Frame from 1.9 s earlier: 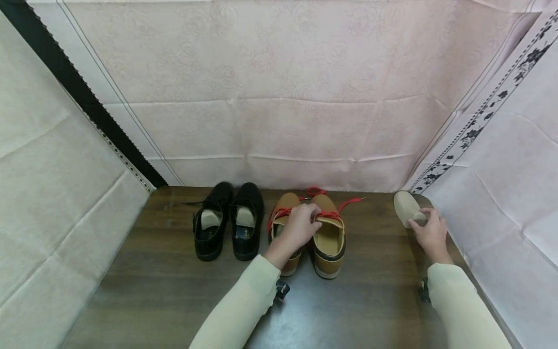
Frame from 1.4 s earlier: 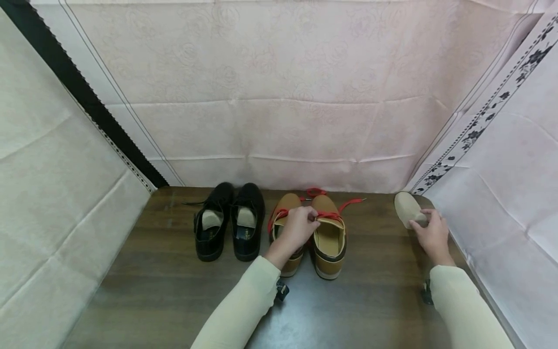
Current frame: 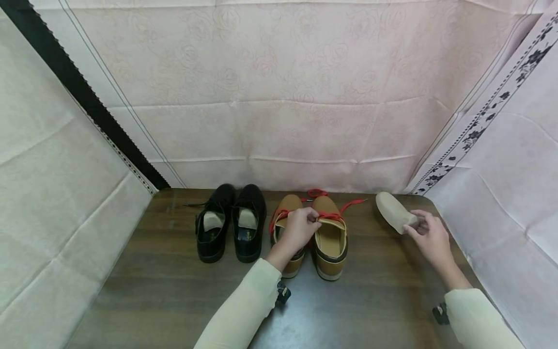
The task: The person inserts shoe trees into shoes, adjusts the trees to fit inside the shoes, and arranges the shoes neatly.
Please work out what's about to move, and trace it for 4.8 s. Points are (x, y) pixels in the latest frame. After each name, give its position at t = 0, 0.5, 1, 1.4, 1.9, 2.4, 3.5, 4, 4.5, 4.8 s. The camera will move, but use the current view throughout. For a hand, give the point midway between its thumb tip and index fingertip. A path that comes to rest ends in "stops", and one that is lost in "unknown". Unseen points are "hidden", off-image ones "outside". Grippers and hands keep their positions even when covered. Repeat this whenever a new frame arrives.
beige shoe tree: (394, 211) (388, 213) (382, 216) (375, 221) (369, 224) (363, 227) (358, 239) (351, 243) (346, 245) (343, 244)
right hand: (407, 219) (402, 221) (396, 225) (391, 228) (387, 231) (382, 233) (377, 242) (370, 246) (364, 247) (359, 247)

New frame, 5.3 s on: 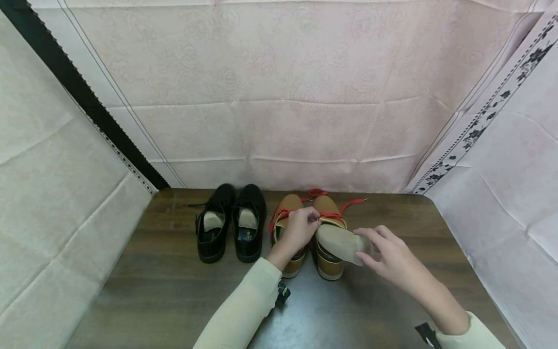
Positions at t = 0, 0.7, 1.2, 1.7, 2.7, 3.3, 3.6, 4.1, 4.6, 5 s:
right hand: (353, 243) (347, 238) (342, 233) (339, 236) (336, 239) (337, 239) (335, 236) (334, 233) stops

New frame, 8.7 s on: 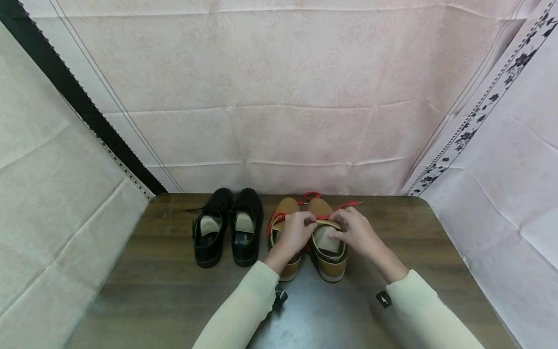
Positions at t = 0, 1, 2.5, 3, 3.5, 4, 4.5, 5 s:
beige shoe tree: (327, 238) (326, 238) (326, 236) (326, 236) (326, 236) (317, 231) (315, 223) (315, 224)
tan shoe with red laces (right shoe): (328, 240) (327, 241) (327, 239) (327, 239) (326, 239) (317, 233) (315, 226) (315, 226)
left hand: (316, 223) (316, 223) (299, 215) (272, 225) (272, 232) (273, 225) (273, 217) (273, 217)
right hand: (327, 228) (324, 228) (335, 225) (341, 235) (338, 235) (328, 229) (326, 222) (326, 222)

